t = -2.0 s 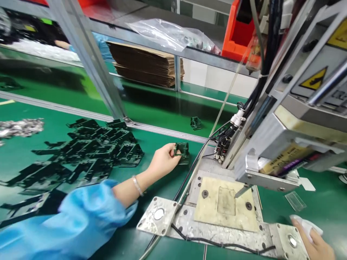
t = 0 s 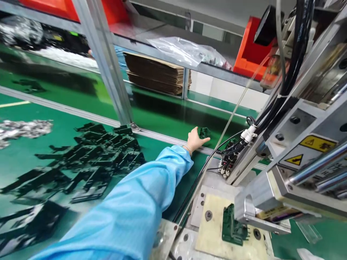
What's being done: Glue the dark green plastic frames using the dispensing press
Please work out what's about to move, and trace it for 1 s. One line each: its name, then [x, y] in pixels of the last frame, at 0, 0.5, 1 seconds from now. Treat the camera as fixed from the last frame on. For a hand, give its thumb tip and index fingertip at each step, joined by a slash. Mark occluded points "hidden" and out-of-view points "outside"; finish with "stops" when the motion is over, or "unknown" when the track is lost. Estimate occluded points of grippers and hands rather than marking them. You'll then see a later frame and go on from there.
dark green plastic frame: [204, 134] [197, 136] hidden
left hand: [206, 135]/[201, 129] [205, 145]/[197, 131] outside/[226, 210]

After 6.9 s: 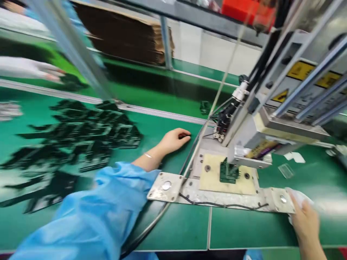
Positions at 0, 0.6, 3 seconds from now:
left hand: [192, 137]/[191, 135] [227, 180]/[226, 150] [194, 179]/[193, 150]
right hand: [289, 192]/[293, 209] [288, 192]/[287, 206] [285, 188]/[286, 190]

